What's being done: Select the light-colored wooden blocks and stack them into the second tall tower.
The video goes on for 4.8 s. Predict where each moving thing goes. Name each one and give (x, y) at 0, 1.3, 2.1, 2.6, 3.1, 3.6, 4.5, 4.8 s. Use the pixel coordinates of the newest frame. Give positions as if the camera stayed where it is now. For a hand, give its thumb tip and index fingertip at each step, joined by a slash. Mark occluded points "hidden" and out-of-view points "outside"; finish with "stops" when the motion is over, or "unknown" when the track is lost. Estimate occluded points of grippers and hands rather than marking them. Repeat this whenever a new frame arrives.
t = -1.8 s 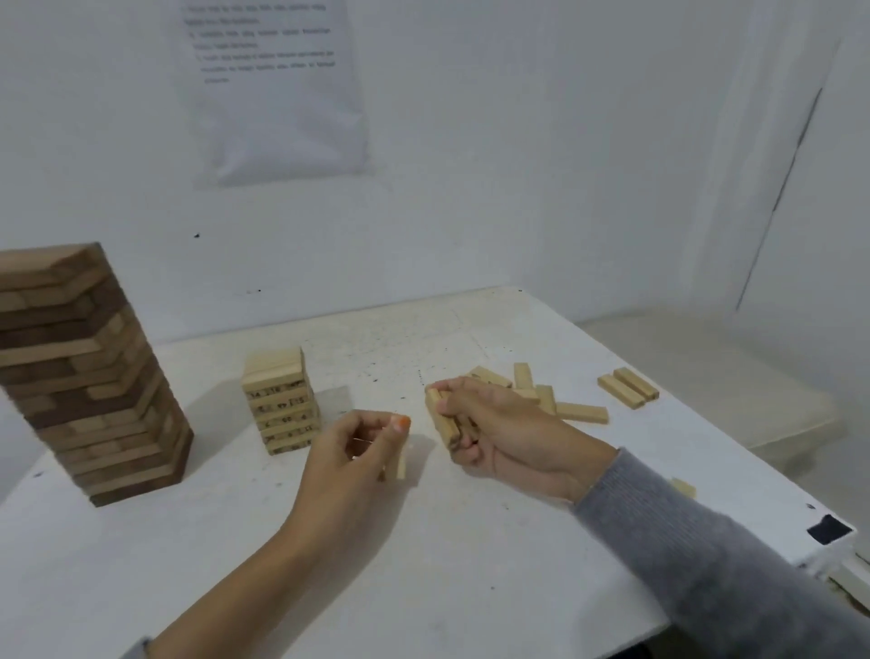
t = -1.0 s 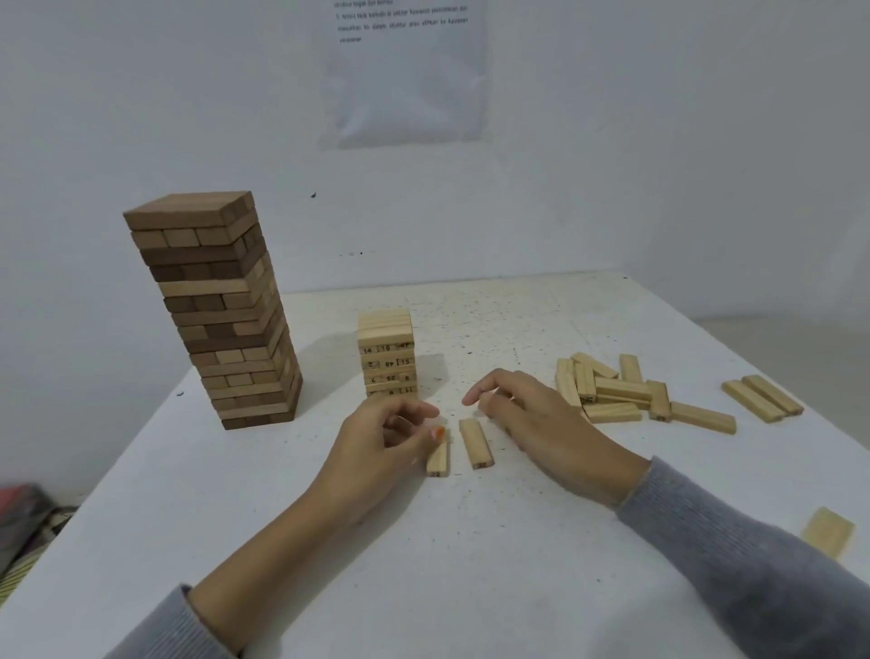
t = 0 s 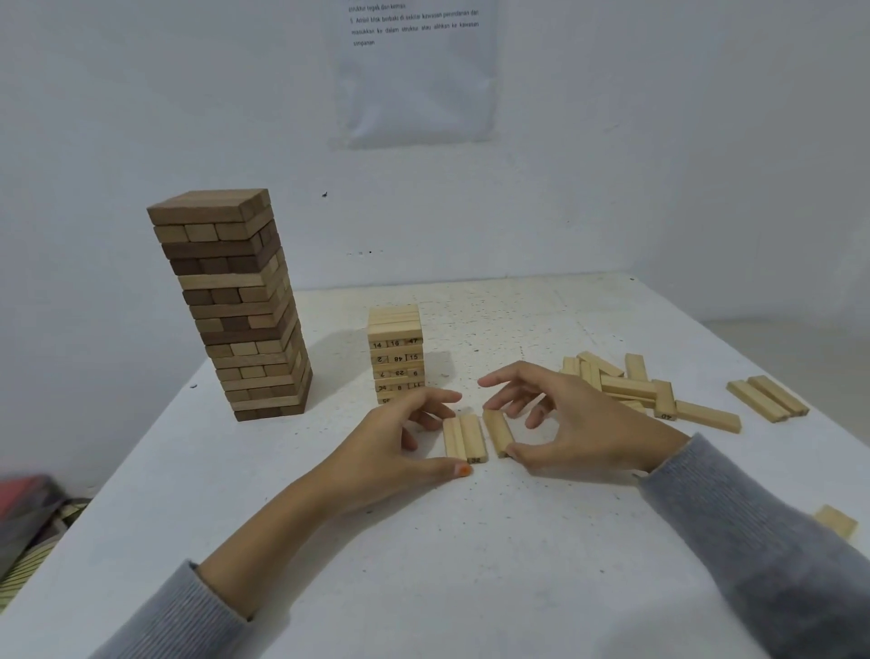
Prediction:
light wooden block: (454, 440) (456, 441) (453, 410) (394, 299) (373, 303) stops
light wooden block: (473, 438) (475, 441) (475, 410) (414, 298) (389, 302) (390, 308) stops
light wooden block: (499, 432) (494, 440) (497, 409) (438, 301) (408, 304) (409, 309) stops
left hand: (471, 465)/(464, 393) (473, 469)/(465, 393) (470, 449)/(458, 356) (407, 323)/(406, 275) (383, 326)/(389, 306) (383, 328)/(390, 312) (359, 308)/(361, 280) (363, 310)/(369, 286)
right hand: (501, 447)/(478, 381) (484, 470)/(467, 385) (488, 438)/(480, 378) (424, 330)/(421, 282) (396, 325)/(393, 284) (397, 325)/(393, 288) (407, 310)/(424, 277) (399, 312)/(422, 277)

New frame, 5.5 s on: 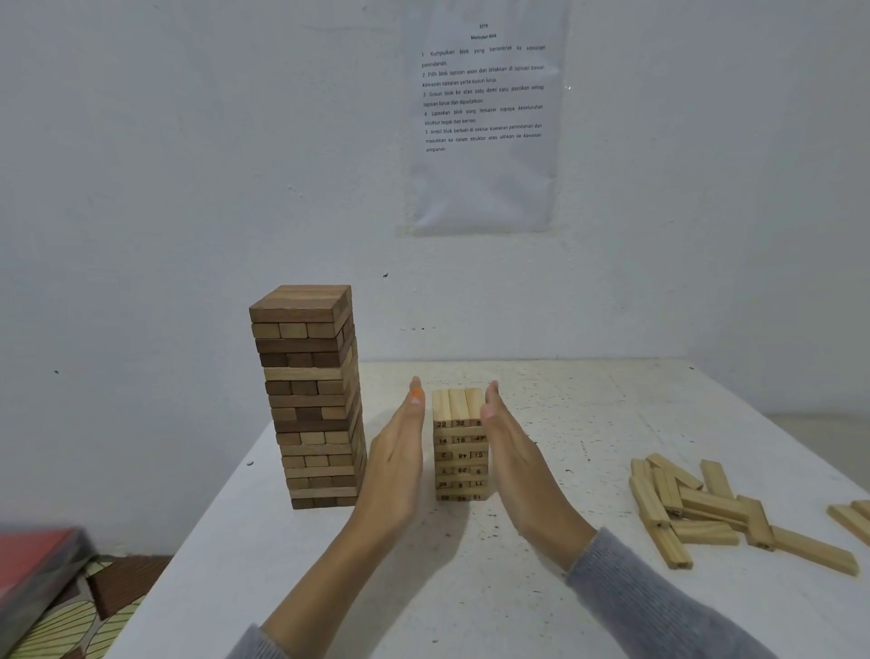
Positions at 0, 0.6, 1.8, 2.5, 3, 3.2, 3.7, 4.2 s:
left hand: (420, 384)/(423, 361) (435, 394)/(461, 382) (431, 394)/(456, 379) (425, 394)/(439, 372) (429, 397)/(463, 400) (429, 395)/(467, 403) (427, 392)/(441, 360) (579, 448)/(596, 410)
right hand: (483, 401)/(487, 373) (488, 391)/(472, 386) (476, 417)/(481, 371) (497, 394)/(496, 369) (499, 399)/(449, 412) (493, 399)/(444, 405) (502, 395)/(465, 386) (628, 419)/(615, 388)

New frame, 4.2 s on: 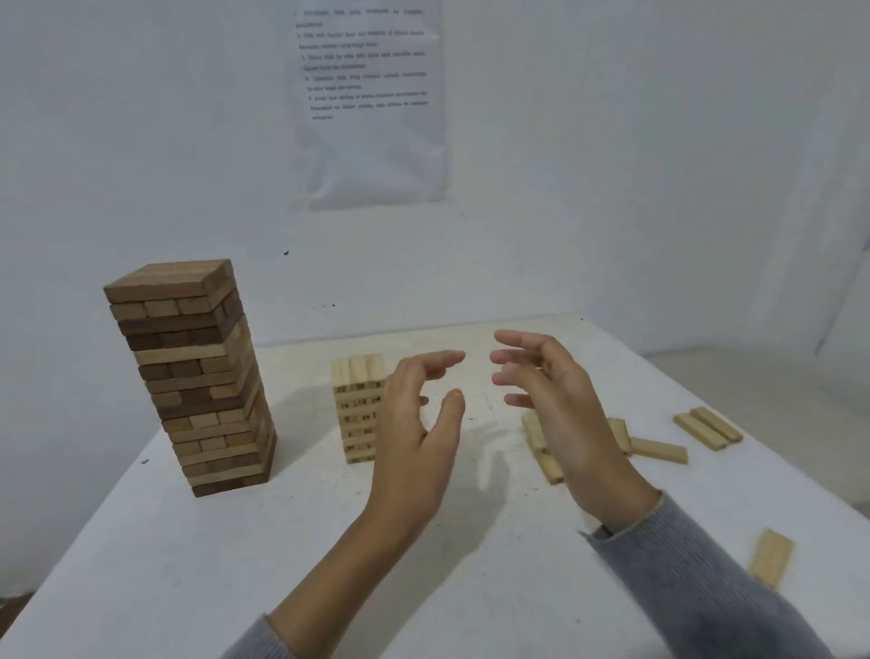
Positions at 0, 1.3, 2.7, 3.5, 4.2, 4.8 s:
light wooden block: hidden hidden (453, 464) (420, 500) (420, 505) (447, 505)
light wooden block: (659, 450) (659, 450) (485, 466) (441, 496) (443, 499) (449, 486)
light wooden block: (771, 558) hidden hidden hidden (459, 491) (448, 473)
left hand: (459, 390)/(472, 355) (615, 450)/(618, 451) (452, 433)/(464, 427) (405, 468)/(416, 455) (429, 517)/(428, 464) (449, 512)/(427, 456)
right hand: (503, 361)/(491, 334) (747, 484)/(723, 480) (476, 442)/(471, 425) (459, 434)/(434, 439) (456, 480)/(433, 448) (456, 508)/(430, 437)

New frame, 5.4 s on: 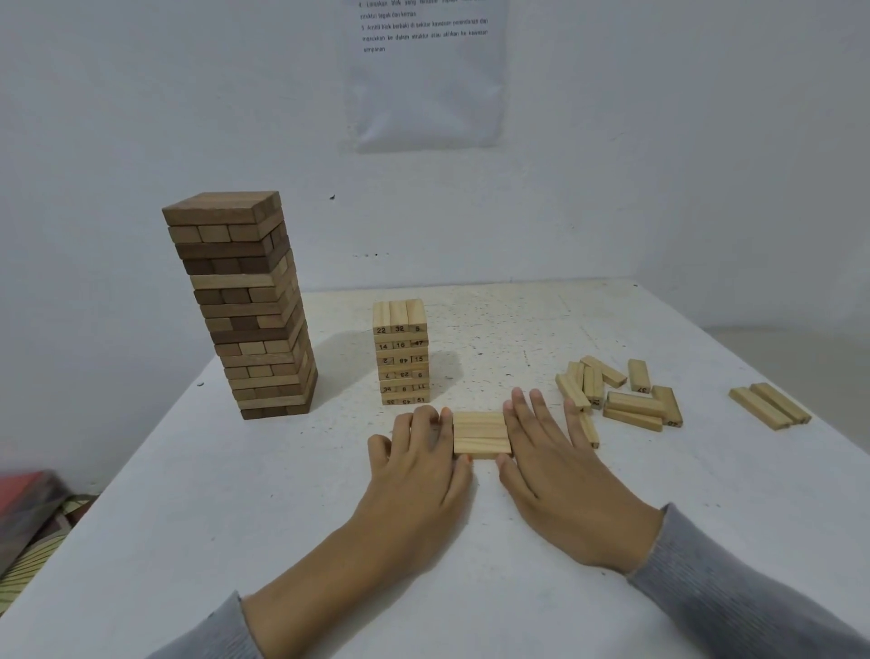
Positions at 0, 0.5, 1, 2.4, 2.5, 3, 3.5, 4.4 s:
light wooden block: (481, 447) (482, 446) (480, 447) (481, 449) (481, 449) (481, 449) (480, 445) (398, 284)
light wooden block: (481, 431) (482, 429) (480, 431) (480, 431) (480, 430) (480, 431) (480, 431) (399, 276)
light wooden block: (480, 417) (480, 417) (479, 417) (478, 418) (478, 417) (474, 417) (475, 415) (398, 267)
left hand: (458, 456)/(457, 395) (459, 457)/(455, 401) (459, 458)/(448, 402) (460, 459)/(458, 399) (462, 460)/(462, 405) (465, 458)/(464, 406) (469, 453)/(462, 401) (373, 287)/(378, 264)

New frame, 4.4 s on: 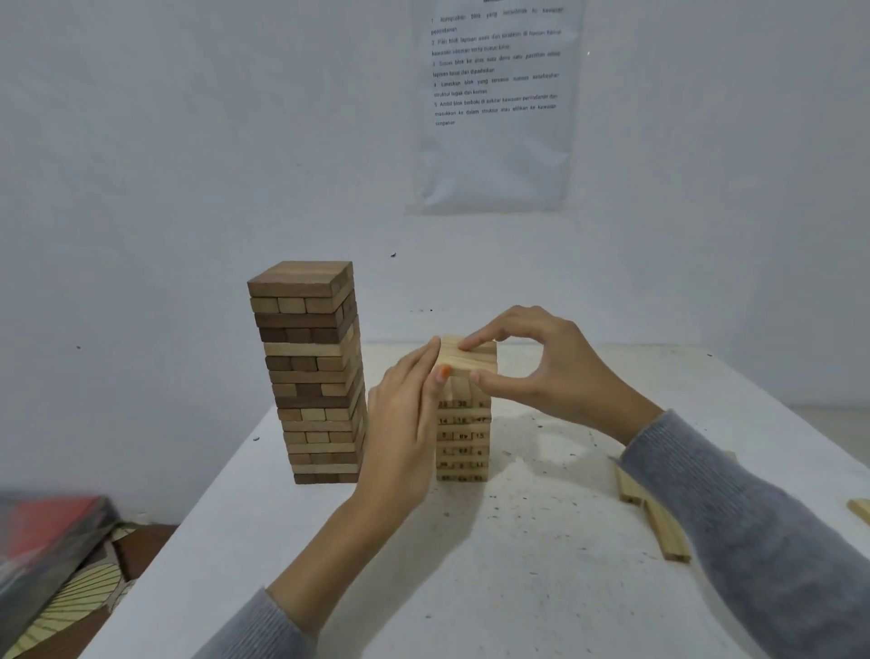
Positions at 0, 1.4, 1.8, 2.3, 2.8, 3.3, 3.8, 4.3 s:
light wooden block: (468, 364) (461, 388) stops
light wooden block: (468, 353) (460, 375) stops
light wooden block: (466, 342) (459, 366) stops
left hand: (440, 364)/(442, 335) (434, 381)/(426, 347) (436, 380)/(428, 344) (427, 370)/(459, 362) (432, 371)/(440, 340) (431, 372)/(428, 342) (546, 408)/(557, 359) (672, 451)/(677, 448)
right hand: (467, 379)/(461, 350) (492, 396)/(496, 344) (477, 390)/(495, 346) (486, 365)/(482, 353) (485, 369)/(468, 363) (490, 361)/(470, 357) (587, 378)/(562, 358) (737, 478)/(717, 471)

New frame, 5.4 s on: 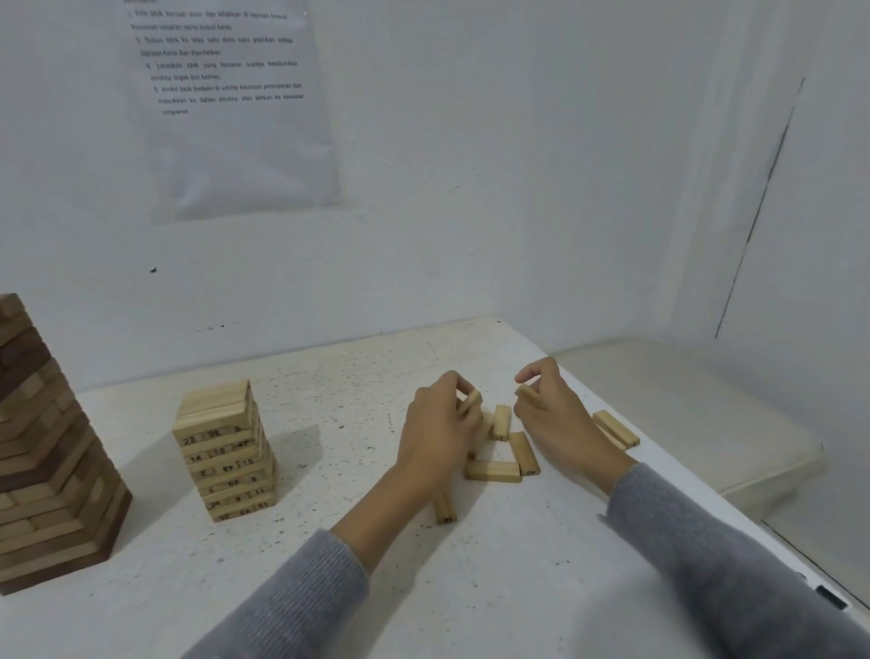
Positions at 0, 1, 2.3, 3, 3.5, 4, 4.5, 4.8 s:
light wooden block: (468, 404) (346, 493) (294, 562) (295, 559) (292, 561) (293, 563) (289, 558) (273, 531)
light wooden block: (492, 472) (362, 471) (321, 550) (312, 557) (309, 559) (310, 561) (308, 558) (292, 532)
light wooden block: (530, 394) (396, 448) (352, 523) (330, 553) (329, 554) (329, 556) (327, 553) (313, 531)
left hand: (476, 394)/(474, 396) (349, 477)/(355, 457) (303, 589)/(300, 505) (309, 589)/(299, 501) (309, 589)/(295, 505) (309, 593)/(297, 508) (307, 596)/(290, 501) (281, 575)/(254, 483)
right hand: (517, 396)/(511, 377) (353, 464)/(358, 437) (322, 513)/(329, 487) (327, 588)/(304, 491) (323, 587)/(298, 479) (322, 593)/(301, 488) (323, 590)/(304, 499) (311, 566)/(303, 488)

